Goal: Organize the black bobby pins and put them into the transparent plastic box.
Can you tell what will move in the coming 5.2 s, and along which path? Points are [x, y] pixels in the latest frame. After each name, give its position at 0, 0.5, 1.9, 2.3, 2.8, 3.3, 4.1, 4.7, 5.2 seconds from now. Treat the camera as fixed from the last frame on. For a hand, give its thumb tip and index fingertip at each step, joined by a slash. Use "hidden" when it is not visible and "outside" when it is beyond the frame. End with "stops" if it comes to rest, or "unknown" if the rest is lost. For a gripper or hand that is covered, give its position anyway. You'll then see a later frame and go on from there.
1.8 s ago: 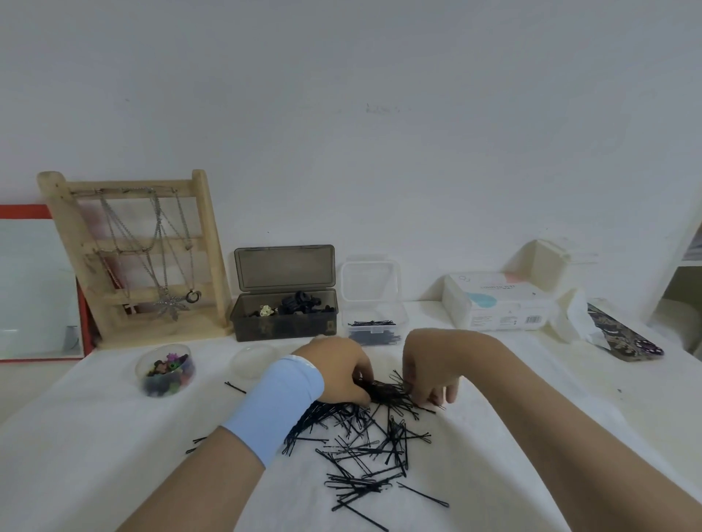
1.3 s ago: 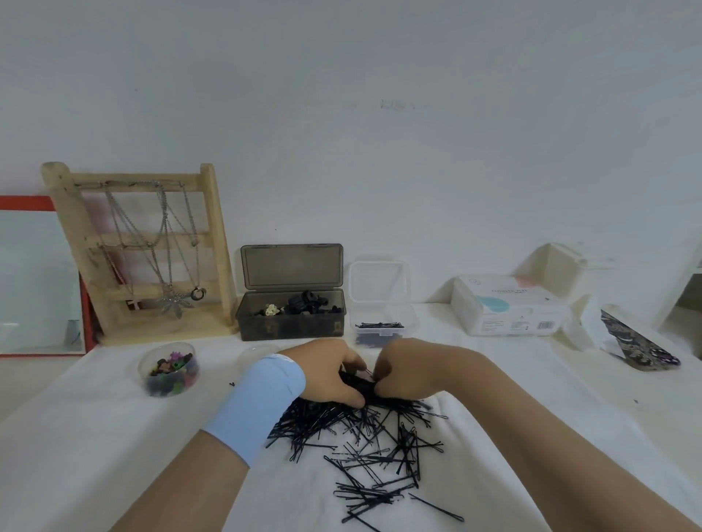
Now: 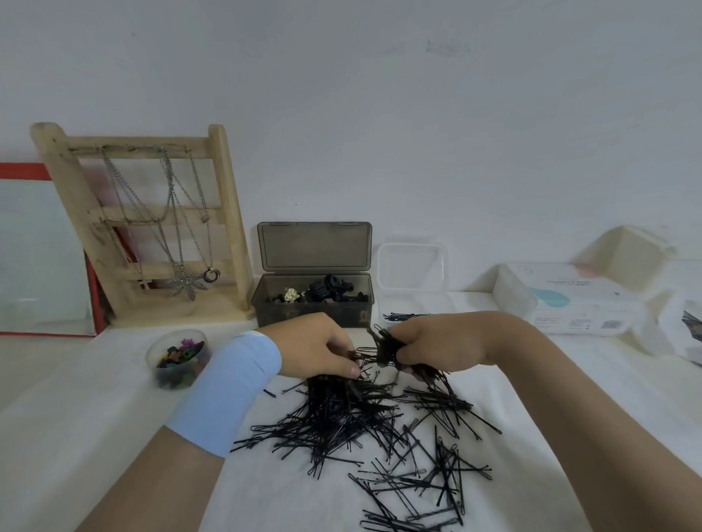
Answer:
bundle of black bobby pins: [401, 353] [396, 342] [388, 322] [400, 275] [406, 270] [410, 288] [403, 318] stops
left hand: [362, 368]/[354, 374] [364, 374]/[358, 354] [373, 295]/[386, 254] [395, 316]/[404, 338] [361, 271]/[402, 285] [377, 245]/[387, 228] [383, 296]/[396, 280] [364, 338]/[368, 337] [323, 383]/[333, 367]
right hand: [400, 355]/[395, 368] [388, 339]/[382, 353] [368, 314]/[367, 313] [388, 271]/[383, 259] [394, 268]/[391, 258] [399, 293]/[388, 288] [416, 298]/[394, 285] [388, 361]/[379, 347] [349, 399]/[352, 372]

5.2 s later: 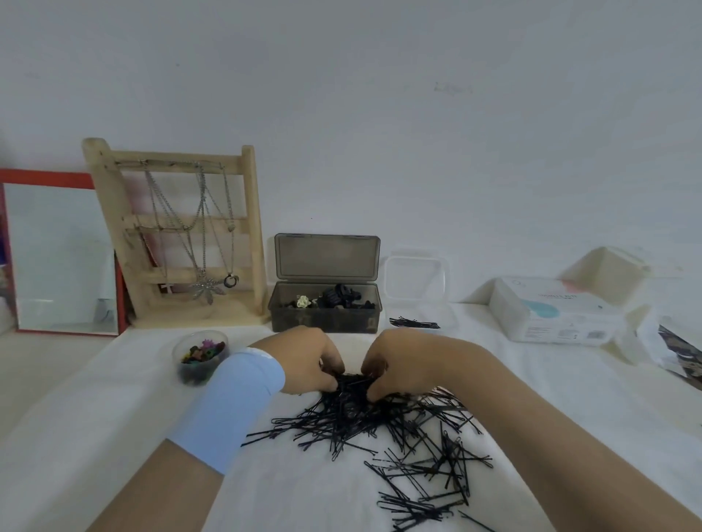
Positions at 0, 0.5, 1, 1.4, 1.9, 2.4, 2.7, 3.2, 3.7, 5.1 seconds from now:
bundle of black bobby pins: [353, 387] [352, 392] [369, 377] [381, 355] [393, 338] [403, 334] [407, 325] [403, 292] [401, 298] [418, 323]
left hand: [337, 381]/[346, 368] [330, 374]/[343, 359] [357, 377]/[353, 366] [354, 368]/[356, 357] [375, 339]/[367, 344] [356, 300]/[357, 320] [357, 296]/[371, 301] [377, 285]/[373, 290] [354, 261]/[367, 259] [397, 317]/[405, 295]
right hand: [363, 395]/[363, 372] [354, 397]/[358, 377] [363, 391]/[355, 384] [377, 363]/[367, 367] [378, 335]/[370, 344] [395, 338]/[376, 344] [394, 329]/[389, 329] [397, 283]/[381, 281] [392, 286]/[385, 292] [447, 300]/[418, 301]

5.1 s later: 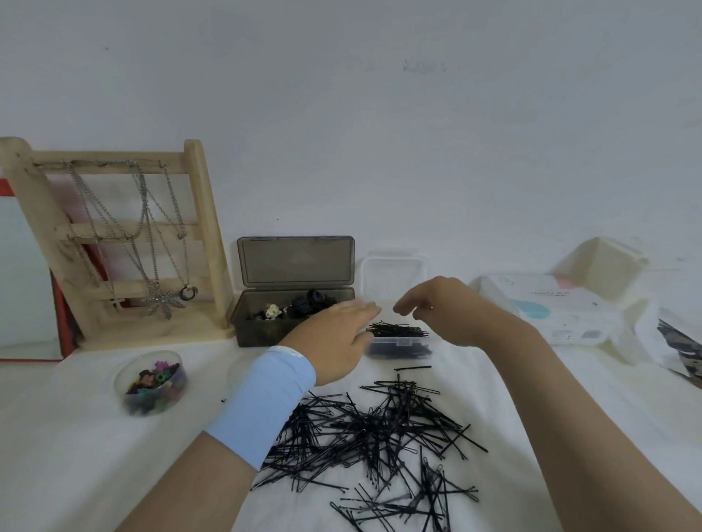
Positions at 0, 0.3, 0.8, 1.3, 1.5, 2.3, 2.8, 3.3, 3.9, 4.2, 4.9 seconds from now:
bundle of black bobby pins: hidden hidden hidden hidden hidden [273, 440] [305, 421] [346, 389] [352, 338] [347, 344] [353, 334]
left hand: [371, 327]/[381, 301] [386, 336]/[392, 328] [285, 375]/[336, 361] [279, 367]/[319, 370] [242, 368]/[278, 360] [239, 459]/[238, 423] [260, 431]/[282, 419] [293, 364]/[309, 366] [331, 333]/[336, 312] [328, 313]/[332, 310] [319, 304]/[345, 283]
right hand: [427, 305]/[396, 307] [429, 310]/[399, 319] [403, 370]/[385, 367] [356, 386]/[317, 384] [290, 385]/[304, 371] [270, 479]/[259, 422] [313, 422]/[312, 409] [336, 399]/[337, 399] [346, 337]/[329, 339] [324, 317]/[312, 345] [332, 321]/[326, 331]

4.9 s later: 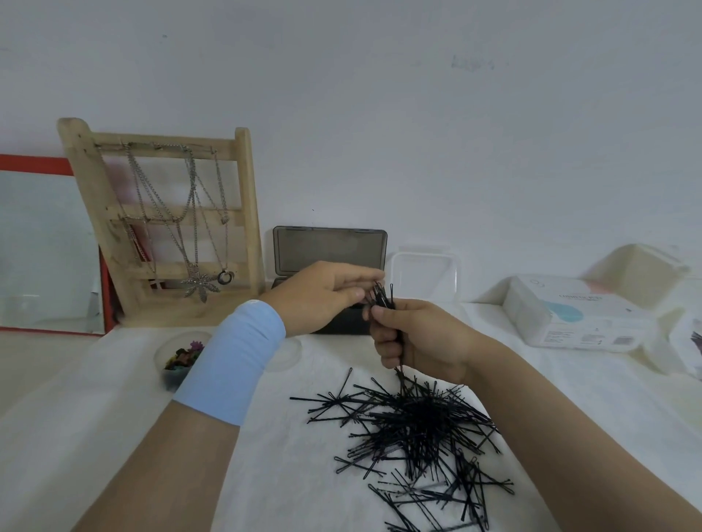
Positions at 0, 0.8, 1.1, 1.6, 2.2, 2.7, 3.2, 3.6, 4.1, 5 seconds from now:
bundle of black bobby pins: [392, 325] [401, 339] [406, 331] [414, 282] [419, 284] [428, 291] [426, 325] stops
bundle of black bobby pins: hidden hidden hidden hidden hidden hidden hidden hidden [415, 407] [395, 403]
pile of loose black bobby pins: [419, 432] [419, 432] [419, 432] [419, 432] [419, 432] [419, 432] [419, 432] [419, 432] [420, 458] [409, 438]
left hand: [358, 294]/[384, 275] [399, 307]/[417, 276] [406, 280]/[413, 258] [400, 315]/[405, 329] [386, 293]/[408, 293] [395, 274]/[413, 243] [403, 302]/[420, 287] [398, 311]/[417, 305] [398, 404]/[397, 411] [378, 402]/[380, 364]
right hand: [370, 311]/[365, 320] [380, 320]/[376, 325] [382, 312]/[385, 316] [407, 266]/[404, 264] [408, 272]/[399, 272] [423, 291]/[410, 300] [441, 305]/[427, 297] [439, 307]/[422, 307] [447, 422]/[388, 385] [407, 409]/[399, 399]

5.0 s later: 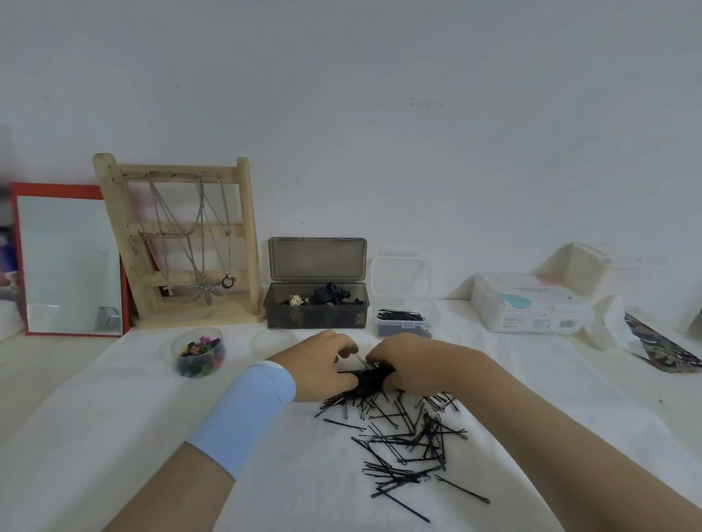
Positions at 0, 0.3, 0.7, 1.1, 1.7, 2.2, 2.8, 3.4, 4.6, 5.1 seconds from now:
bundle of black bobby pins: [374, 377] [382, 348] [382, 353] [375, 340] [374, 335] [374, 334] [379, 328] [372, 323] [388, 292] [394, 287]
left hand: [359, 375]/[361, 347] [361, 356]/[369, 320] [341, 356]/[351, 339] [355, 349]/[354, 329] [338, 329]/[337, 337] [355, 334]/[350, 327] [330, 293]/[326, 299] [335, 287]/[347, 271] [388, 341]/[387, 344] [366, 320]/[384, 314]
right hand: [384, 382]/[377, 375] [380, 360]/[375, 356] [382, 364]/[374, 368] [369, 339]/[343, 333] [353, 325]/[337, 324] [353, 327]/[353, 334] [360, 314]/[343, 323] [356, 311]/[348, 314] [378, 283]/[381, 276] [384, 276]/[380, 269]

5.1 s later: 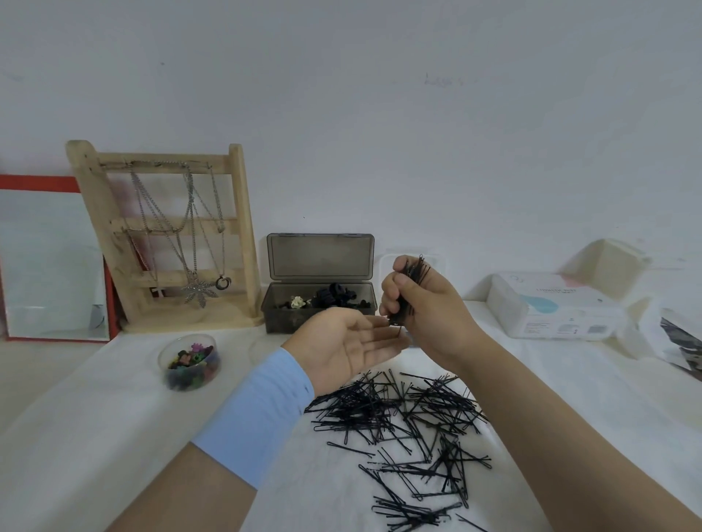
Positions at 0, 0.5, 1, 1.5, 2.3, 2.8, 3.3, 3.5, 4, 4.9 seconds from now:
bundle of black bobby pins: [407, 292] [400, 291] [419, 272] [413, 319] stops
pile of loose black bobby pins: [394, 424] [394, 424] [394, 424] [394, 424] [422, 427] [437, 451] [430, 440] [428, 430] [444, 419] [410, 404]
left hand: [375, 328]/[395, 321] [361, 299]/[391, 314] [360, 276]/[368, 279] [389, 294]/[399, 281] [440, 468]/[419, 363] outside/[437, 454] [434, 473]/[429, 413] [433, 483]/[430, 378] [474, 474]/[443, 396] [403, 412]/[400, 357]
right hand: [394, 279]/[391, 271] [390, 281]/[379, 272] [417, 277]/[406, 287] [427, 293]/[409, 277] [460, 424]/[424, 369] [465, 489]/[497, 444] [480, 511]/[493, 506] [465, 422]/[473, 428] [488, 427]/[483, 424] [448, 405]/[454, 408]

